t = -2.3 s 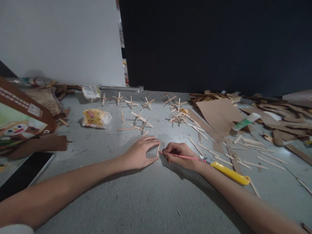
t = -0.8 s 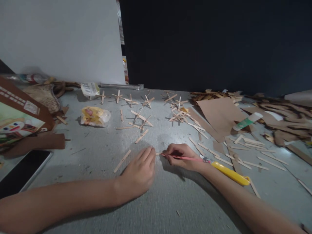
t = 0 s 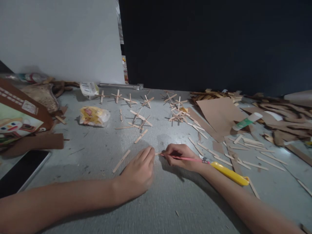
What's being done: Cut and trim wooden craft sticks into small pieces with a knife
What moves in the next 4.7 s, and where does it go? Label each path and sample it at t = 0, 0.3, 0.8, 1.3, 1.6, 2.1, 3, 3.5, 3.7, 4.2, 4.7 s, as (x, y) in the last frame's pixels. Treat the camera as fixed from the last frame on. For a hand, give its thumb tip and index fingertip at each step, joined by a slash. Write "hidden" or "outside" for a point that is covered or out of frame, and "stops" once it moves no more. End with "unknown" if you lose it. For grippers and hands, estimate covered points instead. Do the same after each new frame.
red pencil: (179, 158) (180, 158) (180, 158) (180, 158) (180, 158) (180, 158) (180, 158) (175, 159) (174, 158) (186, 167) (185, 171)
short wooden craft stick: (158, 153) (158, 154) (158, 154) (157, 154) (157, 154) (158, 154) (157, 154) (154, 153) (156, 150) (161, 146) (152, 148)
left hand: (150, 167)/(157, 155) (150, 167)/(158, 155) (150, 167)/(156, 156) (150, 167)/(156, 156) (150, 167)/(157, 155) (150, 167)/(157, 156) (150, 168)/(156, 157) (148, 146)/(153, 147) (141, 145)/(143, 140) (167, 152)/(166, 154) (161, 152)/(153, 154)
right hand: (165, 159)/(166, 160) (165, 158)/(166, 159) (165, 160)/(166, 161) (165, 160)/(167, 161) (165, 161)/(168, 160) (164, 160)/(169, 161) (164, 159)/(169, 161) (161, 153)/(163, 155) (163, 148)/(165, 151) (167, 153)/(168, 158) (161, 162)/(161, 165)

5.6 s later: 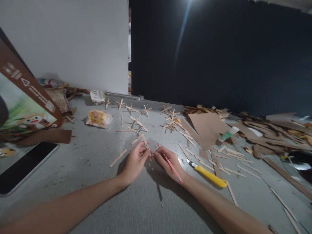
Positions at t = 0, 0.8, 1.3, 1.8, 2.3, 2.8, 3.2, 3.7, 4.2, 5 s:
red pencil: (171, 164) (169, 165) (158, 169) stops
yellow utility knife: (206, 174) (206, 174) (199, 168) (196, 172) (160, 163) (159, 164) stops
short wooden craft stick: (146, 144) (146, 145) (148, 147) (147, 145) (147, 145) (148, 146) (148, 146) (149, 148) (148, 150) (152, 160)
left hand: (152, 149)/(149, 146) (152, 151)/(146, 138) (154, 153)/(147, 139) (152, 152)/(147, 139) (152, 151)/(149, 139) (152, 153)/(150, 141) (153, 154)/(151, 141) (150, 155)/(152, 147) (149, 156)/(147, 149) (154, 164)/(154, 155)
right hand: (155, 153)/(157, 160) (156, 153)/(156, 158) (194, 163)/(193, 157) (195, 163)/(195, 167) (156, 161)/(158, 159) (158, 165)/(152, 157) (157, 165)/(152, 157) (157, 166)/(152, 160) (160, 165)/(154, 165) (162, 165)/(157, 161)

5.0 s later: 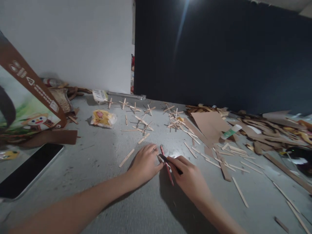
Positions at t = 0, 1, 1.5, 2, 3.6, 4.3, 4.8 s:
yellow utility knife: (171, 164) (170, 165) (170, 164) (167, 162) (159, 159) (154, 155) (167, 148)
short wooden craft stick: (159, 159) (160, 159) (159, 159) (160, 159) (155, 151) (155, 144) (155, 139)
left hand: (162, 162)/(162, 153) (161, 162)/(162, 155) (161, 162)/(162, 154) (162, 162)/(162, 154) (161, 160)/(157, 151) (160, 160)/(158, 149) (148, 148)/(148, 137)
right hand: (172, 163)/(165, 159) (171, 163)/(165, 159) (171, 164)/(165, 160) (171, 166)/(167, 162) (169, 162)/(163, 159) (159, 157)/(155, 152) (170, 150)/(167, 150)

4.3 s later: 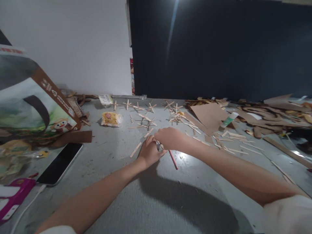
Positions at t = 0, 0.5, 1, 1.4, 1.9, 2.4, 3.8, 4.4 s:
yellow utility knife: (159, 145) (169, 137) (171, 151) (171, 151) (169, 150) (167, 147) (167, 150) (169, 153)
left hand: (165, 149)/(162, 140) (153, 140)/(152, 131) (164, 143)/(160, 136) (164, 144)/(160, 137) (163, 145)/(162, 139) (162, 146)/(162, 140) (162, 145)/(164, 138) (164, 142)/(166, 139)
right hand: (164, 146)/(159, 142) (172, 139)/(170, 140) (173, 151)/(164, 142) (173, 153)/(165, 144) (174, 157)/(165, 146) (176, 161)/(165, 148) stops

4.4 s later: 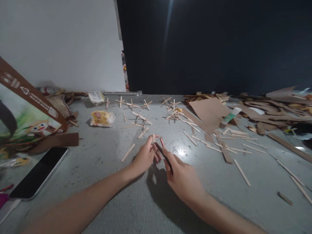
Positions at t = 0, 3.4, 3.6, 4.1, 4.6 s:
yellow utility knife: (164, 157) (152, 143) (153, 141) (161, 154) (168, 155)
short wooden craft stick: (154, 139) hidden (147, 138) (146, 139) (151, 139)
right hand: (170, 165)/(160, 150) (154, 151)/(152, 148) (157, 147)/(154, 145) (167, 160)/(156, 147) (165, 156)/(158, 148)

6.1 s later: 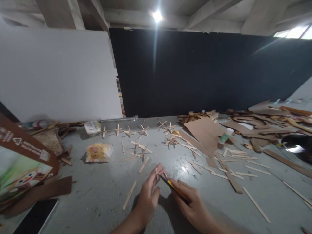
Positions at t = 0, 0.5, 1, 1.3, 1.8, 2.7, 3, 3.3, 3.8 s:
left hand: (162, 189)/(162, 166) (160, 187)/(160, 167) (161, 190)/(163, 170) (162, 191)/(162, 168) (161, 193)/(163, 171) (160, 195)/(162, 165) (159, 195)/(164, 168) (160, 197)/(165, 167) (160, 198)/(166, 169)

